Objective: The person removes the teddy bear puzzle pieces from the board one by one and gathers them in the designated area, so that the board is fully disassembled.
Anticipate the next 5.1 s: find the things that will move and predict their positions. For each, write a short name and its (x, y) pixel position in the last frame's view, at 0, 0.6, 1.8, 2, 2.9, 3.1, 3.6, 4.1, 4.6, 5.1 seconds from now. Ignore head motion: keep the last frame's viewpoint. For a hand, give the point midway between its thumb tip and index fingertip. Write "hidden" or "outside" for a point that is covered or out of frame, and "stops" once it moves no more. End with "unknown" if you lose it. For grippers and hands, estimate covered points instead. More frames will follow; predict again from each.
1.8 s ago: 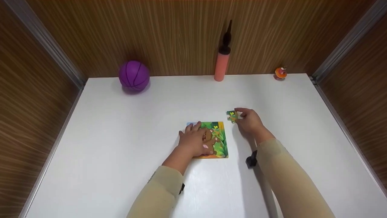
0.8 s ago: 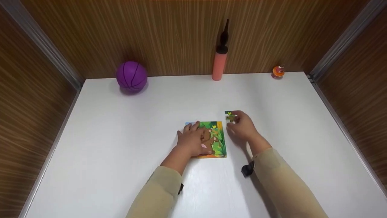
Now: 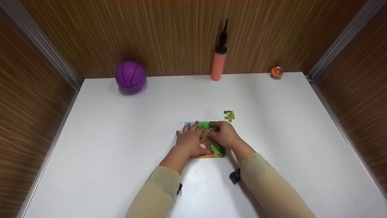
green and brown edge puzzle piece: (204, 126) (205, 126) (204, 126) (204, 126) (205, 124) (210, 123) (230, 116) (244, 113) stops
right hand: (212, 128) (212, 129) (214, 129) (214, 128) (216, 123) (219, 122) (242, 114) (254, 112) stops

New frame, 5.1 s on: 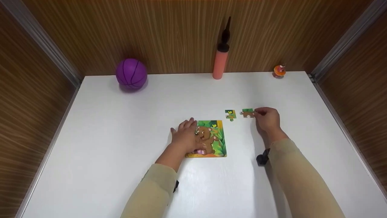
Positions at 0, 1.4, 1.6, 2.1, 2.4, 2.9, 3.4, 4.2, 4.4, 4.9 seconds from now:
right hand: (258, 111) (251, 112) (244, 113) (217, 122) (209, 128) (206, 129) (202, 130) stops

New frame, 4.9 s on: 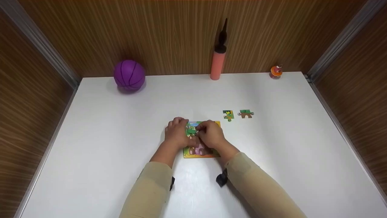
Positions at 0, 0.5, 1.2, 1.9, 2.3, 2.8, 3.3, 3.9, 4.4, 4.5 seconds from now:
blue and green corner puzzle piece: (192, 127) (198, 124) (232, 114) (258, 109) (262, 111) stops
right hand: (201, 130) (207, 126) (240, 116) (266, 110) (270, 112) (270, 113) (270, 113) (265, 113) (242, 121) (238, 124)

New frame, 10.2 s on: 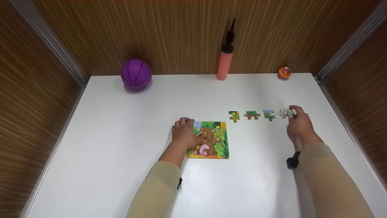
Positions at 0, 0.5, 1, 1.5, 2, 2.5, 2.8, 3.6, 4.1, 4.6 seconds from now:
right hand: (294, 110) (294, 110) (296, 111) (280, 111) (253, 118) (232, 125) (224, 130) (215, 137) stops

